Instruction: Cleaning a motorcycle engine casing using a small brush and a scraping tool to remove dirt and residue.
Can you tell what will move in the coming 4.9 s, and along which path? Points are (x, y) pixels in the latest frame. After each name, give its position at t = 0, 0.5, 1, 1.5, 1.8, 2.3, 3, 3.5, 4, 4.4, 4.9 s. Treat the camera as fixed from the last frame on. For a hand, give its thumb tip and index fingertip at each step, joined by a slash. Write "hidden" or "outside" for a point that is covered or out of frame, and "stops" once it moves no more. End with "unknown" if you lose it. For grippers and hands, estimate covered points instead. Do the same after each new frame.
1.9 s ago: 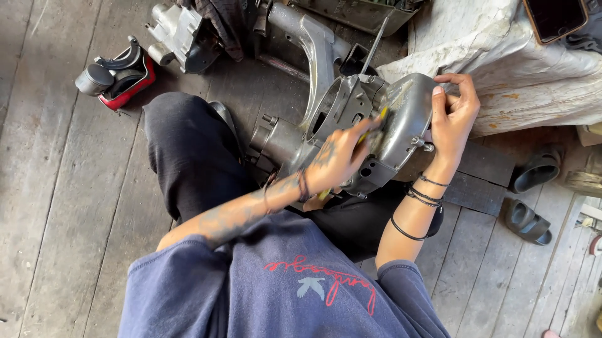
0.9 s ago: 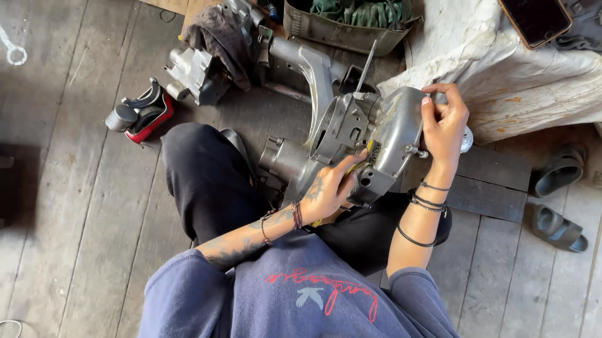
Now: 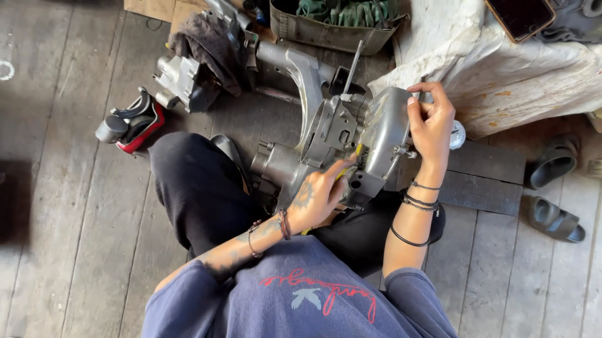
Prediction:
small yellow-handled wire brush: (333, 186) (333, 185) (339, 179) (330, 168) (332, 129) (337, 119) (343, 104) (339, 98) (335, 126) (328, 132) (331, 164)
left hand: (340, 179)/(354, 161) (341, 175)/(355, 161) (349, 170)/(362, 153) (341, 158)/(355, 144) (355, 126)/(363, 115) (365, 124)/(368, 122) (371, 104)/(368, 105) (370, 96)/(366, 96) (363, 127)/(360, 126) (356, 131)/(353, 129) (359, 163)/(357, 164)

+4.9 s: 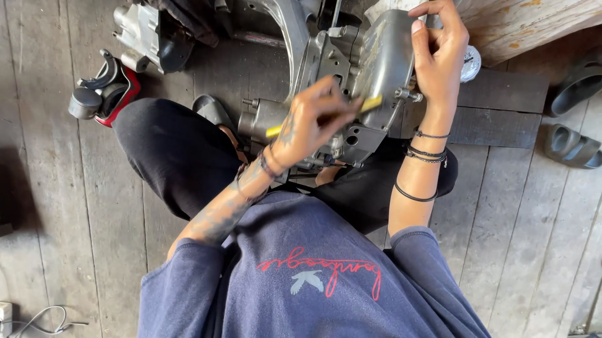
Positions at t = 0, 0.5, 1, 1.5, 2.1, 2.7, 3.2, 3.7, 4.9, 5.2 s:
small yellow-handled wire brush: (325, 117) (324, 133) (334, 108) (325, 92) (327, 107) (322, 94) (325, 57) (335, 37) outside (330, 23)
left hand: (358, 112)/(355, 113) (361, 126)/(351, 132) (366, 129)/(365, 128) (361, 96)/(366, 95) (362, 89)/(360, 91) (355, 87)/(354, 92) (368, 71)/(363, 71) (384, 43)/(373, 49) outside/(385, 0) (366, 19)/(373, 25)
right hand: (416, 26)/(414, 16) (414, 28)/(412, 19) (414, 28)/(409, 20) (413, 28)/(414, 12) (414, 30)/(413, 17) (412, 32)/(413, 16) (440, 18)/outside (432, 20)/outside (448, 14)/outside (454, 14)/outside

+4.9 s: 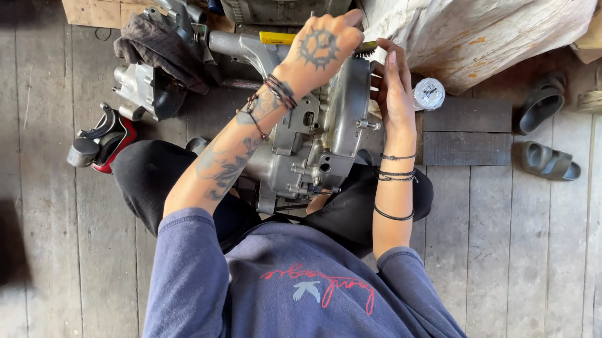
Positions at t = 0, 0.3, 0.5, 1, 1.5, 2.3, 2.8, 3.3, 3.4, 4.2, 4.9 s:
small yellow-handled wire brush: (319, 41) (303, 68) (302, 76) (315, 114) (317, 148) (323, 150) (330, 132) (323, 136) (319, 164) (326, 124) (316, 140)
left hand: (346, 41)/(345, 48) (332, 63)/(337, 67) (328, 66)/(334, 60) (320, 95)/(322, 63) (328, 125)/(328, 119) (337, 128)/(334, 125) (339, 114)/(339, 111) (330, 120)/(330, 89) (328, 153)/(330, 117) (334, 110)/(337, 75) (332, 121)/(338, 108)
right hand: (395, 54)/(376, 42) (400, 54)/(380, 39) (394, 52)/(376, 41) (384, 54)/(371, 43) (385, 54)/(367, 40) (378, 49)/(361, 33) (379, 53)/(362, 36) (375, 56)/(364, 38) (377, 56)/(366, 39) (373, 55)/(362, 35) (311, 180)/(313, 155)

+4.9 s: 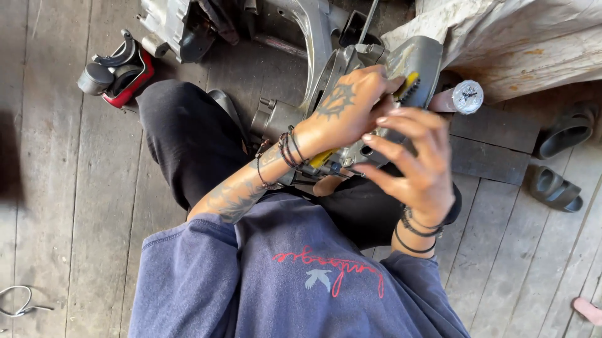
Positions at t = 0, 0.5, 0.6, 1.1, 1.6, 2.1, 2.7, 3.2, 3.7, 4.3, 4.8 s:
small yellow-handled wire brush: (364, 120) (431, 156) (463, 149) (417, 126) (428, 146) (418, 150) (418, 141) (416, 122) (381, 121) (388, 106) (386, 122)
left hand: (389, 104)/(398, 91) (407, 96)/(401, 50) (375, 72)/(375, 53) (348, 90)/(360, 73) (351, 91)/(363, 77) (352, 89)/(363, 78) (352, 88)/(362, 76) (352, 86)/(364, 74) (354, 85)/(365, 73) stops
right hand: (352, 162)/(366, 137) (425, 164)/(458, 157) (470, 157)/(494, 143) (419, 124)/(410, 131) (416, 148)/(423, 154) (433, 172)/(421, 164) (435, 155)/(422, 150) (444, 133)/(419, 126) (388, 140)/(378, 130) (396, 107)/(377, 120) (391, 127)/(394, 135)

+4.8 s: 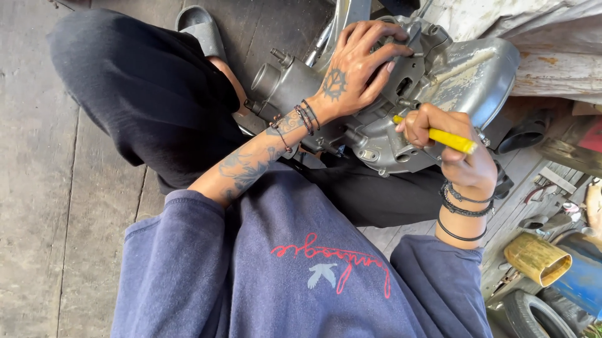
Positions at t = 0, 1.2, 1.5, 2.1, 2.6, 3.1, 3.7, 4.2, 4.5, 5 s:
small yellow-handled wire brush: (432, 133) (513, 69) (477, 80) (466, 95) (574, 124) (516, 101) (526, 74) (502, 66) (472, 67) (488, 60)
right hand: (450, 150)/(428, 144) (571, 65)/(505, 66) (510, 72)/(458, 80) (473, 81)/(447, 77) outside (555, 84)/(506, 112) (575, 38)/(528, 77) (547, 5)/(520, 53) (490, 18)/(479, 69) (508, 7)/(494, 62)

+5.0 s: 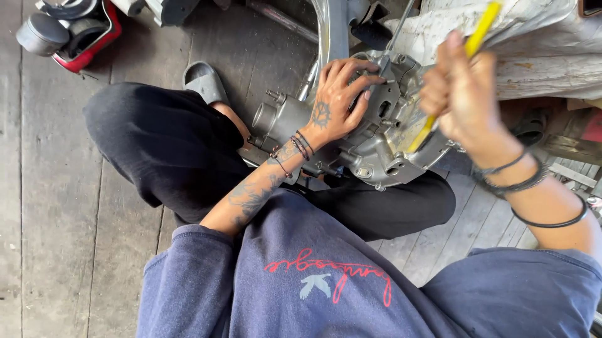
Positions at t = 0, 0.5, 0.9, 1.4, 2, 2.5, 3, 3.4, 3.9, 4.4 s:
small yellow-handled wire brush: (453, 79) (499, 107) (521, 120) (488, 189) (494, 176) (558, 137) (472, 55) (459, 44) (468, 42) (432, 63)
right hand: (459, 35)/(461, 79) (539, 77)/(507, 113) (579, 110)/(531, 125) (540, 203)/(511, 197) (546, 195)/(512, 184) outside/(553, 143) outside/(473, 40) outside/(459, 28) outside/(474, 30) (432, 39)/(423, 70)

